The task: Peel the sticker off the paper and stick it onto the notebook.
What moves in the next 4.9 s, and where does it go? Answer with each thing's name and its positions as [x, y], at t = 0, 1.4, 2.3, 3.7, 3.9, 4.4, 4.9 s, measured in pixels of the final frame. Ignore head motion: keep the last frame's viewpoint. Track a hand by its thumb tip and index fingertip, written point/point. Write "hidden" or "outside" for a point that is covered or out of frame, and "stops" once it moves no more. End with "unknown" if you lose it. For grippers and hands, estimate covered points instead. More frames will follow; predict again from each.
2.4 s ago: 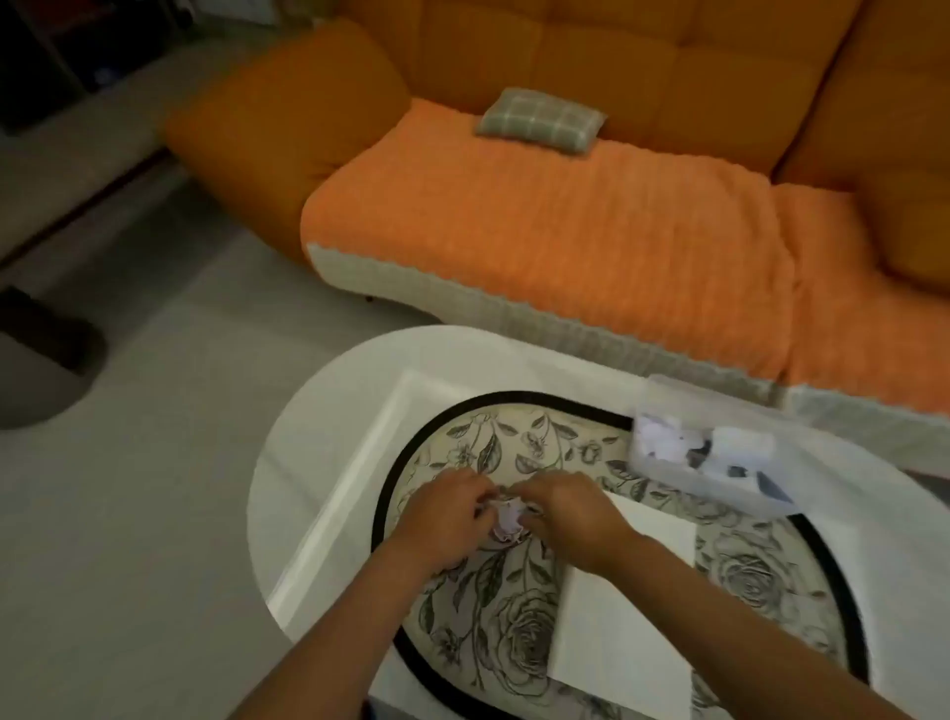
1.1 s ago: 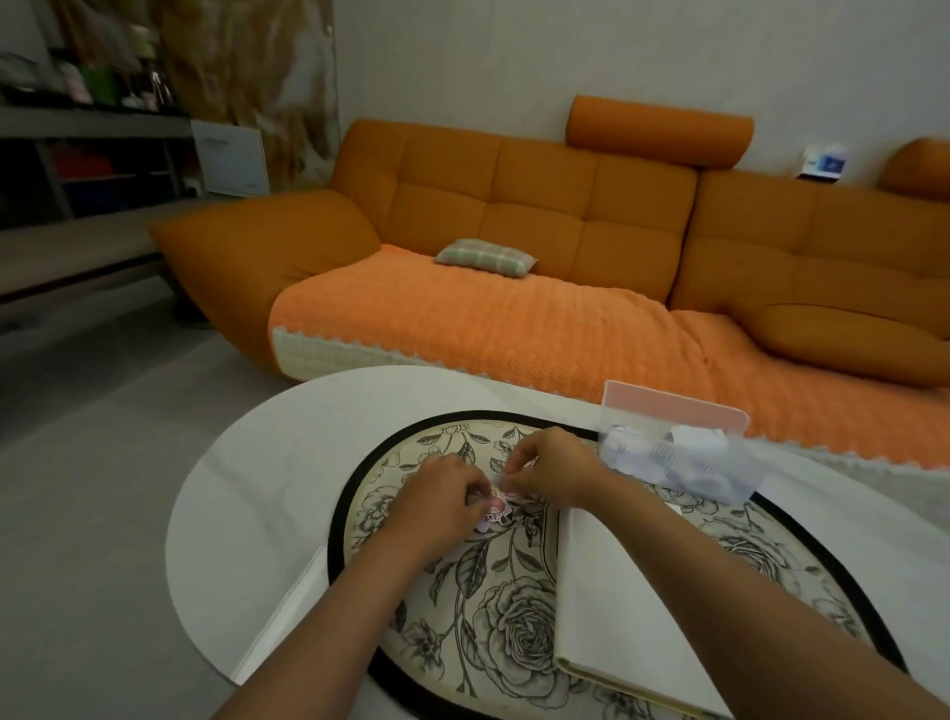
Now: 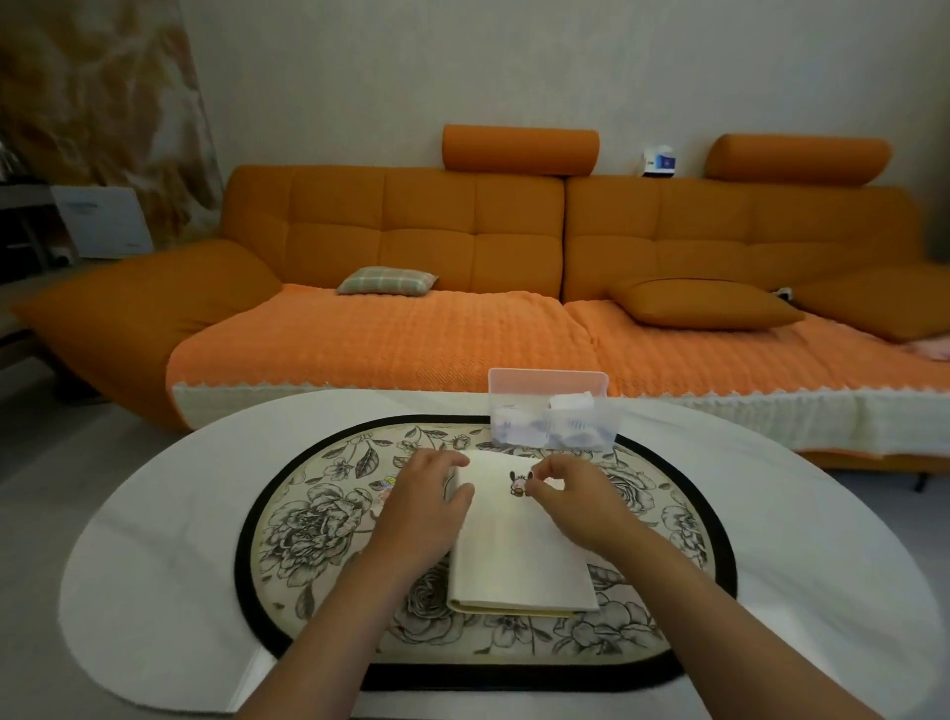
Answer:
white cartoon dog sticker: [520, 482] [493, 476] [501, 442] [489, 441] stops
left hand: [470, 480]/[470, 457] [495, 475]/[497, 453] [500, 446]/[509, 451] [487, 439]/[493, 446] stops
right hand: [526, 479]/[531, 489] [507, 484]/[498, 487] [510, 450]/[507, 455] [502, 437]/[492, 449] [500, 438]/[490, 448] [503, 435]/[487, 447] [506, 434]/[494, 450]

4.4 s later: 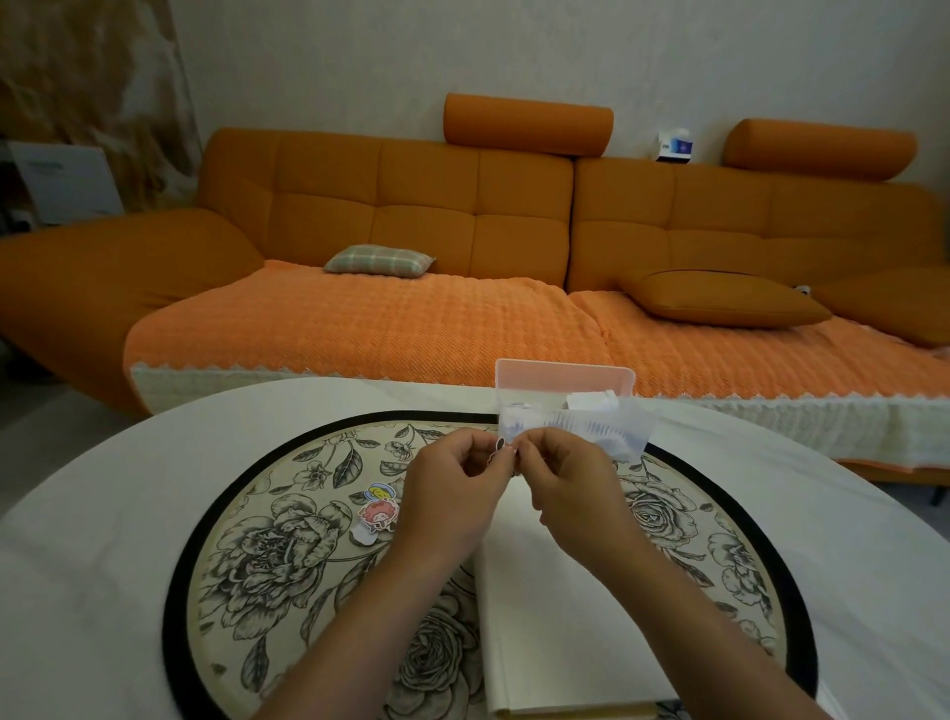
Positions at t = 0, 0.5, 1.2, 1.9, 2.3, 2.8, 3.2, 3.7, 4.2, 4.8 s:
white cartoon dog sticker: [509, 447] [507, 448] [518, 449] [508, 453] [505, 447] [511, 446] [471, 435] [455, 437] [473, 463] [494, 458]
white sticker backing paper: hidden hidden hidden hidden hidden hidden [497, 426] [541, 386] hidden hidden
left hand: [511, 444]/[515, 453] [505, 445]/[511, 452] [513, 447]/[523, 447] [506, 450]/[516, 463] [506, 446]/[513, 460] [503, 444]/[513, 452] [462, 429]/[466, 442] [440, 432]/[447, 453] [458, 461]/[466, 486] [483, 442]/[495, 480]
right hand: [521, 444]/[501, 458] [525, 442]/[510, 462] [524, 444]/[513, 450] [513, 453]/[505, 458] [516, 447]/[505, 457] [520, 443]/[509, 453] [506, 410]/[506, 428] [538, 372]/[531, 372] [477, 482]/[478, 472] [503, 462]/[505, 463]

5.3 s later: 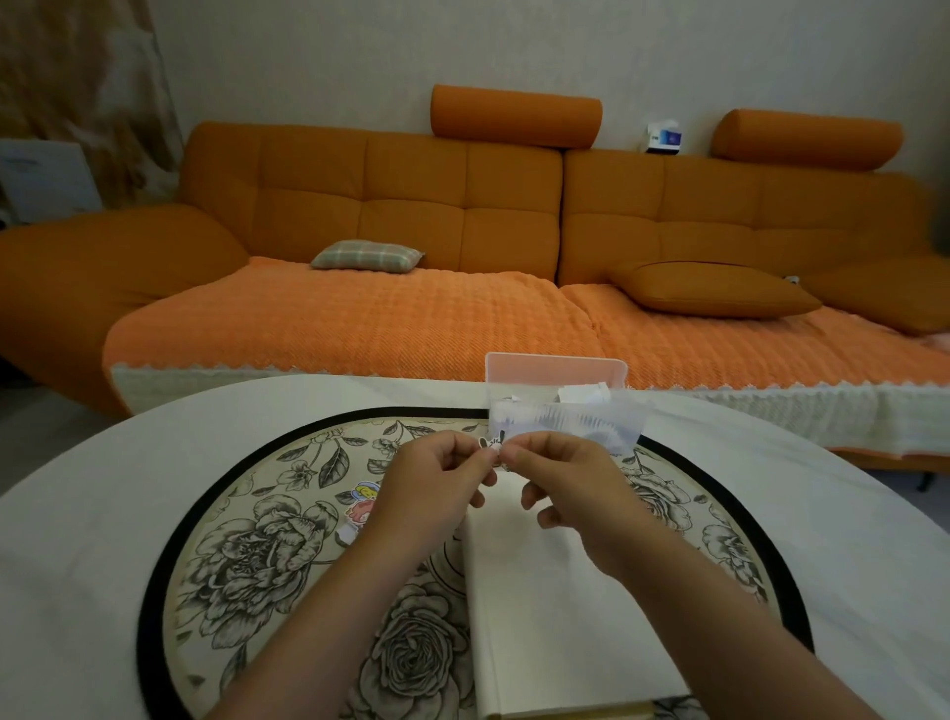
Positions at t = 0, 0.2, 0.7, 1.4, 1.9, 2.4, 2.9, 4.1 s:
white cartoon dog sticker: [494, 445] [497, 449] [528, 464] [483, 499] [478, 502] [483, 507] hidden [483, 506]
left hand: [492, 446]/[495, 461] [494, 447]/[497, 460] [502, 496]/[484, 463] [495, 511]/[479, 463] [498, 513]/[485, 480] [489, 511]/[487, 496] [488, 529]/[492, 520] [470, 536]/[461, 476]
right hand: [502, 447]/[501, 453] [507, 445]/[503, 452] [533, 460]/[531, 471] [484, 491]/[496, 502] [482, 496]/[507, 463] [510, 526]/[483, 497] [496, 528]/[469, 491] [483, 532]/[483, 487]

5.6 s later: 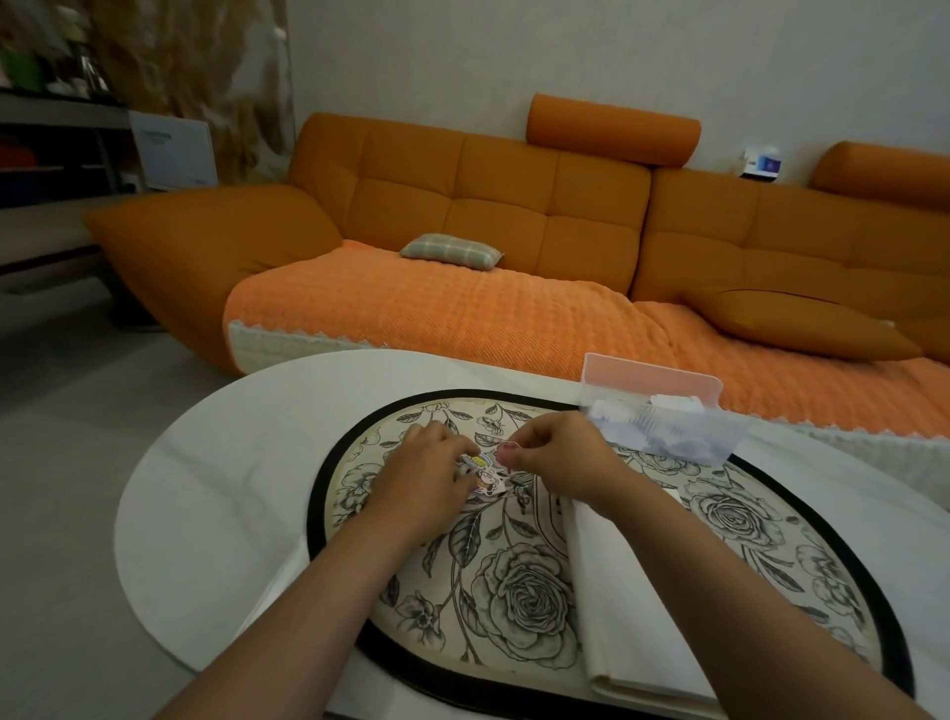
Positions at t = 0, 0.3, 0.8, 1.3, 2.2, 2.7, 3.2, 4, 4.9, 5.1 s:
pink cartoon character sticker: [506, 450] [531, 455] [592, 452] [605, 459] [598, 446] [611, 450] stops
left hand: [478, 465]/[481, 443] [530, 450]/[531, 452] [586, 439]/[584, 445] [601, 450]/[603, 456] [593, 442]/[599, 452] [603, 441]/[610, 451] [602, 444]/[611, 457] [609, 440]/[615, 454] [612, 447]/[615, 458] [610, 439]/[607, 437]
right hand: [492, 452]/[503, 455] [523, 459]/[534, 462] [597, 446]/[597, 454] [611, 452]/[605, 467] [602, 450]/[604, 452] [618, 438]/[609, 449] [616, 441]/[609, 460] [616, 437]/[607, 454] [619, 446]/[606, 458] [625, 441]/[617, 459]

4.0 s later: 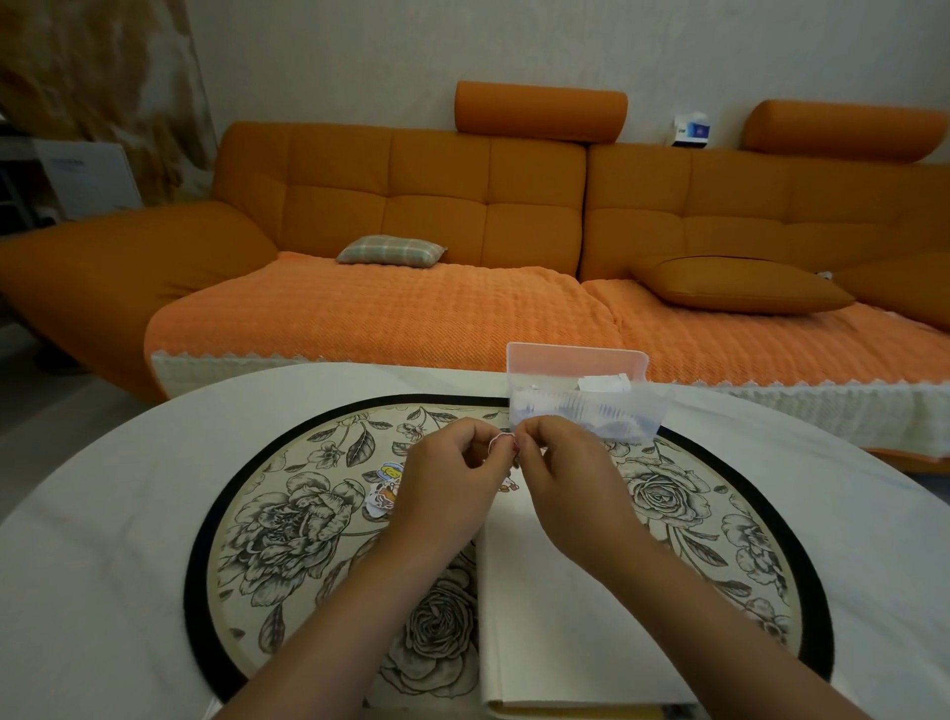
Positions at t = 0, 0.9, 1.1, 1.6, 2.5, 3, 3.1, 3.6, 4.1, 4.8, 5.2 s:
pink cartoon character sticker: [505, 444] [509, 451] [506, 449] [512, 447] [512, 444] [492, 435] [489, 434] [476, 432] [489, 442] [522, 432] [519, 442]
white sticker backing paper: hidden hidden hidden hidden hidden [514, 443] [523, 425] hidden hidden hidden hidden
left hand: [508, 437]/[514, 452] [512, 444]/[515, 455] [509, 436]/[504, 435] [511, 441]/[517, 452] [501, 434]/[520, 441] [493, 439]/[494, 451] [479, 433]/[482, 443] [465, 430]/[470, 445] [475, 443]/[482, 464] [492, 425]/[502, 440] [510, 439]/[508, 464]
right hand: [517, 432]/[509, 452] [521, 441]/[509, 457] [527, 436]/[517, 457] [518, 442]/[510, 449] [526, 427]/[517, 443] [529, 426]/[522, 445] [538, 413]/[532, 432] [546, 365]/[548, 355] [490, 469]/[495, 439] [531, 433]/[527, 444] [547, 434]/[534, 452]

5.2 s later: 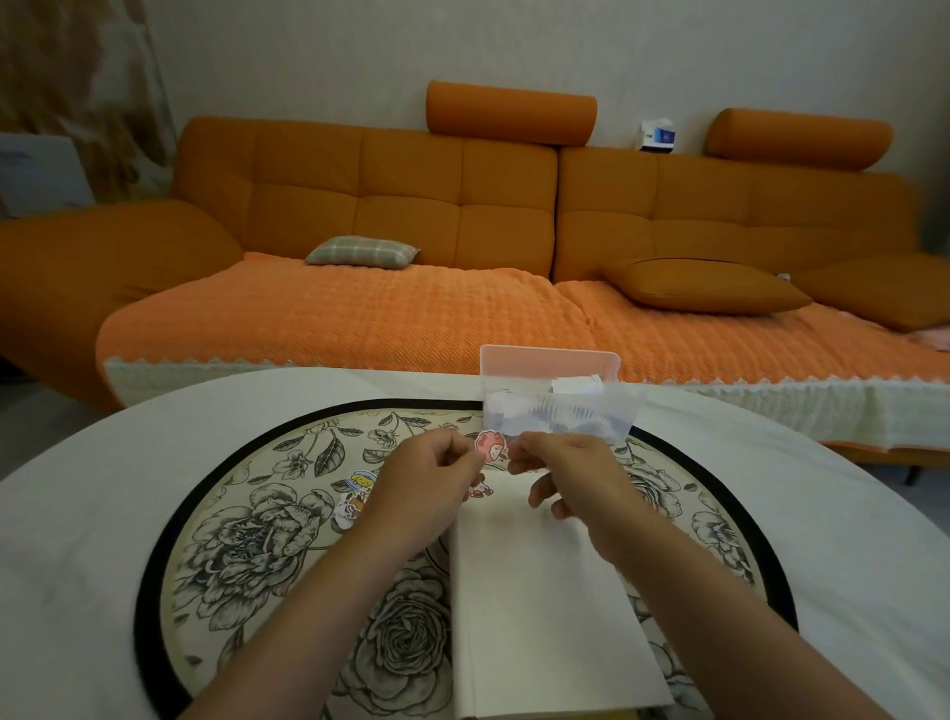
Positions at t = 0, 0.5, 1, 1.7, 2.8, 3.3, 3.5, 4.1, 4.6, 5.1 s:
pink cartoon character sticker: [491, 447] [497, 469] [512, 476] [505, 486] [513, 493] [503, 493] stops
left hand: [483, 444]/[481, 470] [494, 458]/[483, 481] [488, 488]/[485, 449] [495, 493]/[486, 452] [505, 512]/[510, 470] [514, 533]/[526, 497] [513, 523]/[524, 488] [503, 514]/[503, 472] [348, 494]/[347, 453] [352, 500]/[353, 471]
right hand: [520, 439]/[507, 457] [502, 452]/[508, 462] [511, 465]/[535, 490] [495, 477]/[522, 497] [535, 508]/[508, 486] [533, 510]/[500, 477] [538, 509]/[513, 492] [525, 503]/[509, 479] [394, 489]/[387, 467] [355, 497]/[362, 480]

